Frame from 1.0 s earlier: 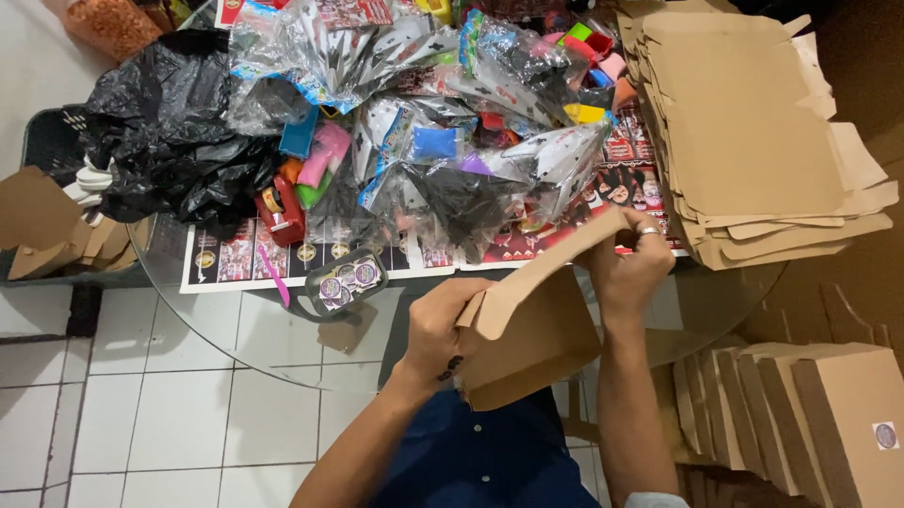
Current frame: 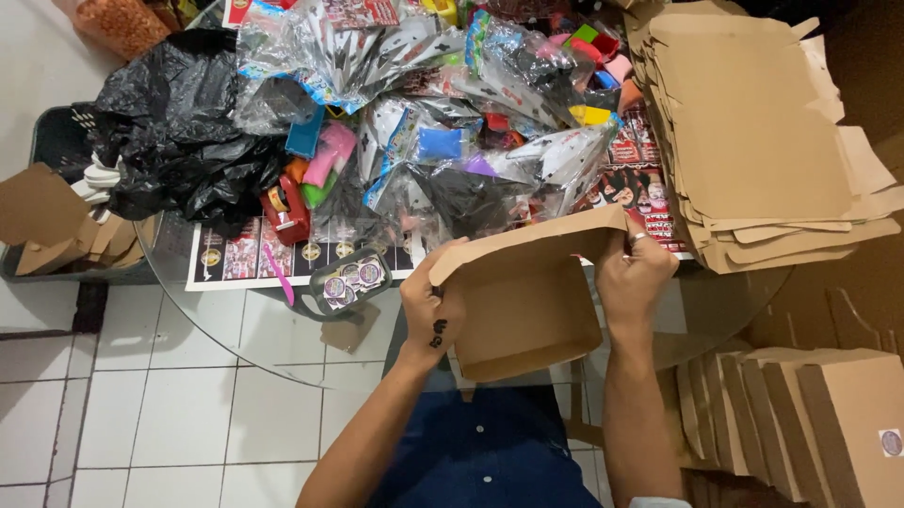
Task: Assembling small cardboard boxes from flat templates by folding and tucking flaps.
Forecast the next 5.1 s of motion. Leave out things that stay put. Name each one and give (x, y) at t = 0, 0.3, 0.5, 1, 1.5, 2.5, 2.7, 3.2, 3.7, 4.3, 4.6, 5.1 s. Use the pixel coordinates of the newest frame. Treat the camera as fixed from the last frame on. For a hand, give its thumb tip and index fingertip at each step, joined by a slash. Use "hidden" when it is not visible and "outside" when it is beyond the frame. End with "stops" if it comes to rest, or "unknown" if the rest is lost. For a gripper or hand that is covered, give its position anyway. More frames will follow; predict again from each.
brown cardboard clamshell box: (525, 294) (516, 283) (520, 276) (530, 276) (540, 277) (540, 275) (539, 281) (536, 277) (538, 275) (544, 270) (545, 280) (536, 269)
left hand: (451, 256)/(466, 243) (435, 253)/(432, 252) (443, 257)/(443, 257) (450, 261)/(450, 255) (454, 258)/(456, 257) (459, 262)/(467, 259) (457, 262)/(465, 260) (468, 267)/(470, 265) (474, 268)/(467, 259) (455, 262)/(454, 244) (453, 267)/(461, 238) (467, 261)/(463, 222)
right hand: (623, 222)/(610, 211) (592, 248)/(628, 217) (464, 287)/(484, 281) (466, 262)/(467, 267) (470, 261)/(470, 271) (478, 262)/(473, 275) (475, 266)/(475, 280) (488, 270)/(477, 275) (482, 263)/(478, 275) (470, 252)/(479, 277) (455, 258)/(471, 292) (454, 261)/(472, 312)

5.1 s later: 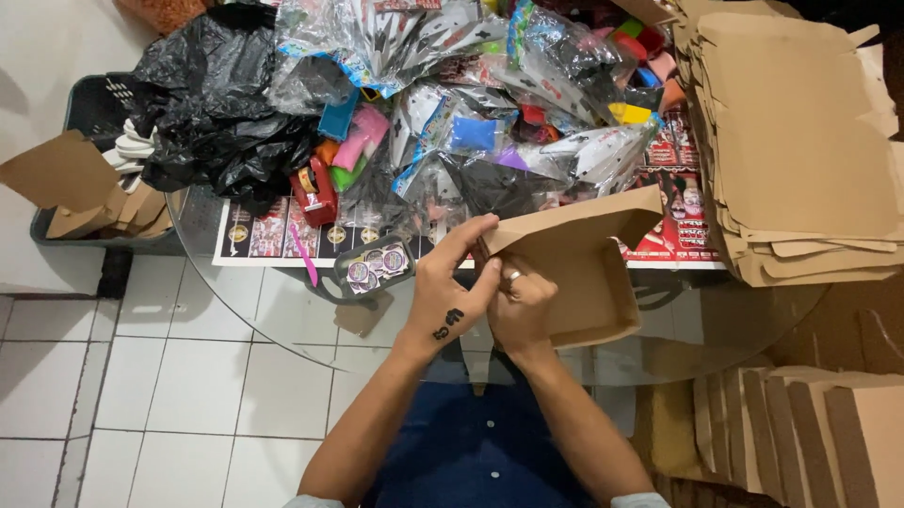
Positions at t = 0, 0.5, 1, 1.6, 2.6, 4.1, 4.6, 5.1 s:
brown cardboard clamshell box: (569, 268) (540, 256) (535, 262) (545, 268) (541, 355) (550, 313) (505, 263) (503, 269)
left hand: (497, 255)/(496, 214) (464, 219)/(439, 174) (476, 221)/(471, 210) (521, 276)/(501, 227) (486, 326)/(493, 318) (462, 262)/(439, 201) (430, 218)/(399, 173) (316, 216)/(273, 180)
right hand: (484, 254)/(498, 306) (516, 282)/(523, 248) (574, 283)/(601, 260) (596, 264)/(595, 287) (625, 353)/(608, 328) (614, 296)/(630, 259) (561, 287)/(582, 243) (628, 239)/(634, 220)

